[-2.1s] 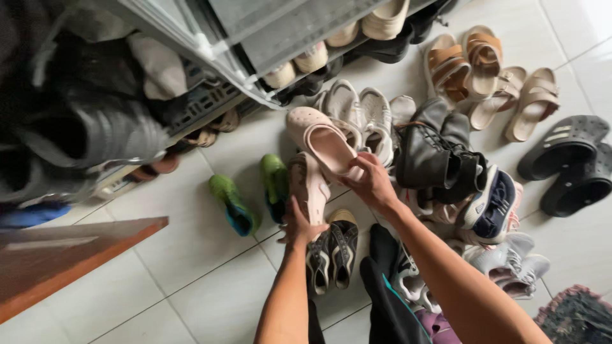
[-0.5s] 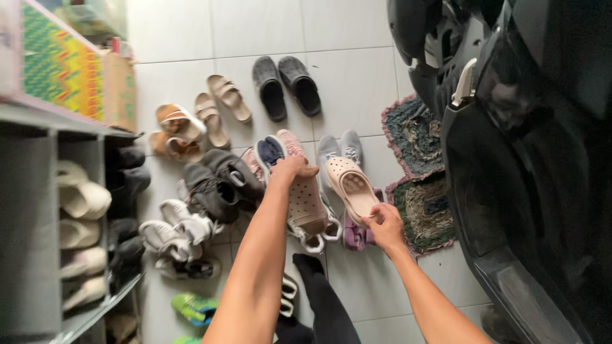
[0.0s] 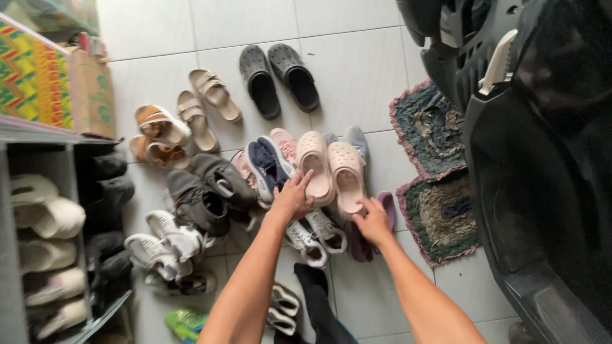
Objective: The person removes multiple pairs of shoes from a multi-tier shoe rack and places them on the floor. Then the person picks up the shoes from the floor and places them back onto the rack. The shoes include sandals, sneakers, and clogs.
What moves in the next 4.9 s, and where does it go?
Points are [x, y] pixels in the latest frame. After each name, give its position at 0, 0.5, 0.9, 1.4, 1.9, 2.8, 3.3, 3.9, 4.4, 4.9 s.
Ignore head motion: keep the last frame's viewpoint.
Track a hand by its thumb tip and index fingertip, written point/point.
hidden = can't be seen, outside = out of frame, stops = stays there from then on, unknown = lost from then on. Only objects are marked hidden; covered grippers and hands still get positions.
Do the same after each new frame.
pale pink clog: [315, 167] [245, 213] stops
pale pink clog: [347, 177] [327, 221] stops
off-white lace-up sneaker: [59, 317] [59, 317] [59, 317] [59, 317] [59, 317] [97, 318] [149, 317] [195, 320] [202, 320] [202, 320]
off-white lace-up sneaker: [55, 286] [55, 286] [55, 286] [55, 286] [55, 286] [76, 309] [121, 312] [165, 332] [148, 332] [148, 332]
cream slide sandal: [46, 255] [46, 255] [46, 255] [46, 255] [46, 255] [46, 255] [46, 255] [46, 255] [65, 258] [99, 267]
cream slide sandal: [48, 210] [48, 210] [48, 210] [48, 210] [48, 210] [48, 210] [48, 210] [48, 210] [63, 225] [78, 240]
left hand: [312, 200]/[309, 170] [188, 305]/[187, 279] outside outside outside [86, 327]/[70, 342] [152, 335]/outside [176, 339]/outside [66, 289]/[39, 290] [105, 297]/[86, 291]
right hand: [356, 213]/[360, 201] [321, 270]/[319, 238] outside outside [74, 342]/[64, 325] [80, 314]/[66, 320] [159, 319]/[151, 320] [173, 319]/[155, 319] [63, 250]/[24, 247] [89, 264]/[74, 268]

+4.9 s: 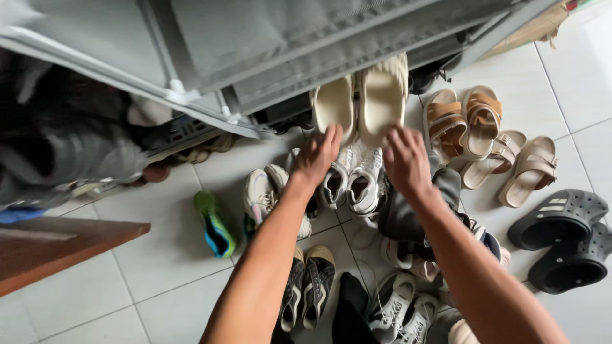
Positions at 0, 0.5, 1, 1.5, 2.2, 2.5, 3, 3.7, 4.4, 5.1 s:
cream slide sandal: [334, 110] [280, 197] [293, 194] stops
cream slide sandal: [382, 98] [318, 190] [320, 185] stops
left hand: [325, 146]/[334, 128] [278, 267]/[281, 238] outside outside outside outside outside outside/[258, 332] outside outside
right hand: [387, 144]/[385, 132] [341, 244]/[322, 224] outside outside outside outside outside outside outside outside

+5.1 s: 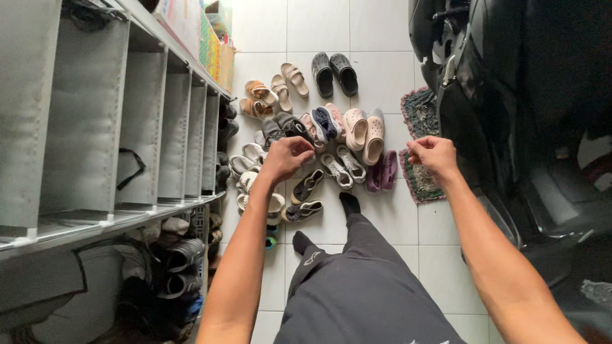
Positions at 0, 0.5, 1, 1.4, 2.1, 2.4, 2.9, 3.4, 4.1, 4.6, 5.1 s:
tan strappy sandal with white sole: [255, 109] [255, 109] [255, 109] [255, 109] [245, 115] [244, 115] [250, 108] [176, 55] outside outside hidden
tan strappy sandal with white sole: [260, 93] [260, 93] [260, 93] [260, 93] [254, 94] [254, 97] [271, 84] [202, 11] outside outside outside
left hand: [311, 155]/[310, 152] [304, 153]/[307, 144] [254, 162]/[254, 158] [239, 143]/[238, 138] [243, 105]/[228, 111] [235, 109]/[226, 102] [228, 95]/[217, 81] [174, 64]/[138, 40] unknown
right hand: [409, 142]/[410, 146] [397, 135]/[397, 138] [335, 129]/[339, 137] [297, 117]/[298, 116] [258, 91]/[270, 90] [253, 92]/[265, 88] [268, 75]/[264, 74] [195, 20]/[197, 2] outside unknown

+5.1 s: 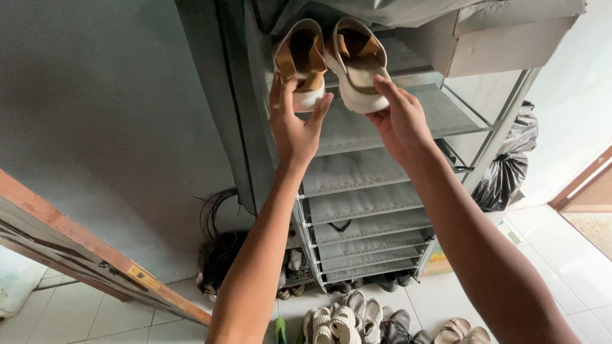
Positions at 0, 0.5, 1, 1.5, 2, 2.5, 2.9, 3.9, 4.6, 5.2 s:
tan strappy sandal with white sole: [300, 62] [312, 70] [311, 63] [306, 54] [302, 63] [300, 60] [299, 59] [296, 57] [302, 51] [302, 51]
tan strappy sandal with white sole: [358, 63] [364, 66] [354, 61] [348, 52] [340, 59] [340, 57] [338, 55] [333, 54] [349, 56] [349, 56]
left hand: [332, 96]/[299, 77] [347, 101]/[316, 85] [340, 96]/[315, 73] [331, 75]/[306, 50] [325, 78]/[302, 56] [312, 81]/[300, 57] [309, 82]/[298, 59] [305, 81]/[298, 56] [320, 123]/[309, 133] [455, 269]/[456, 266]
right hand: [383, 77]/[366, 81] [377, 80]/[367, 83] [366, 68]/[356, 75] [358, 45]/[344, 49] [345, 44]/[337, 59] [342, 80]/[347, 53] [339, 78]/[345, 52] [336, 78]/[343, 51] [368, 111]/[378, 95] outside

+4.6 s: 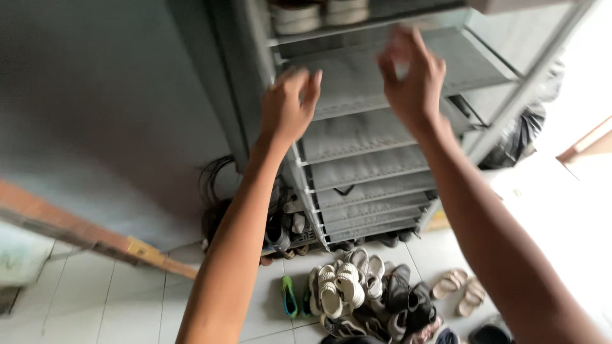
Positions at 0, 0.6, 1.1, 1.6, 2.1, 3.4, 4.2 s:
beige two-buckle sandal: [448, 284] [448, 284] [448, 284] [448, 284] [449, 264] [480, 165] [341, 89]
beige two-buckle sandal: [471, 297] [471, 297] [471, 297] [471, 297] [469, 281] [525, 191] [395, 90]
left hand: [321, 76]/[309, 88] [465, 232]/[466, 229] [483, 263]/[482, 259] [453, 276]/[457, 260] [448, 278]/[459, 259] [499, 211]/[491, 173] [373, 137]/[348, 100]
right hand: [379, 58]/[393, 37] [575, 319]/[585, 314] [535, 332]/[553, 334] [474, 293]/[491, 291] [459, 289]/[471, 288] [504, 219]/[529, 205] [385, 138]/[401, 107]

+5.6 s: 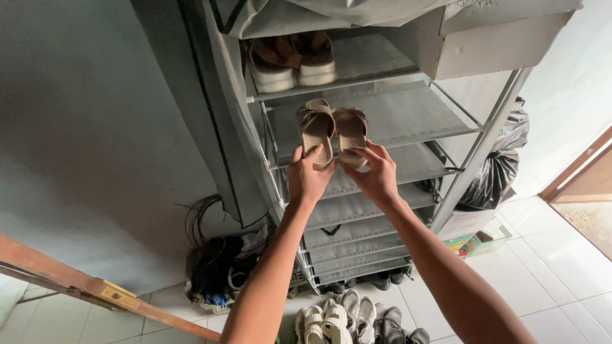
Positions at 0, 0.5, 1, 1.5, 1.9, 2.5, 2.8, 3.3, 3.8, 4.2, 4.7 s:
tan strappy sandal with white sole: [271, 65] [271, 65] [271, 65] [265, 63] [269, 63] [294, 118] [298, 169] [278, 126] [288, 140] stops
tan strappy sandal with white sole: [316, 59] [316, 59] [316, 59] [304, 60] [318, 63] [353, 124] [354, 171] [313, 125] [321, 135] stops
beige two-buckle sandal: [317, 131] [364, 124] [346, 129] [346, 129] [346, 129] [346, 129] [346, 129] [346, 129] [346, 129] [370, 126] [377, 134]
beige two-buckle sandal: [351, 137] [398, 120] [392, 120] [392, 120] [392, 120] [392, 120] [392, 120] [392, 120] [392, 120] [406, 123] [415, 131]
left hand: [335, 160]/[319, 142] [388, 145]/[368, 133] [296, 91]/[285, 91] [291, 80]/[272, 79] [292, 87]/[273, 67] [317, 162]/[298, 141] [318, 219]/[300, 197] [293, 152]/[279, 140] [329, 140]/[327, 138] [385, 147]/[368, 136] [390, 150]/[377, 140]
right hand: [346, 165]/[353, 144] [394, 148]/[403, 128] [352, 99]/[361, 79] [290, 83]/[294, 61] [293, 90]/[306, 64] [336, 177]/[349, 148] [345, 225]/[360, 198] [299, 158]/[306, 137] [390, 132]/[396, 118] [393, 148]/[408, 123] [405, 156]/[415, 138]

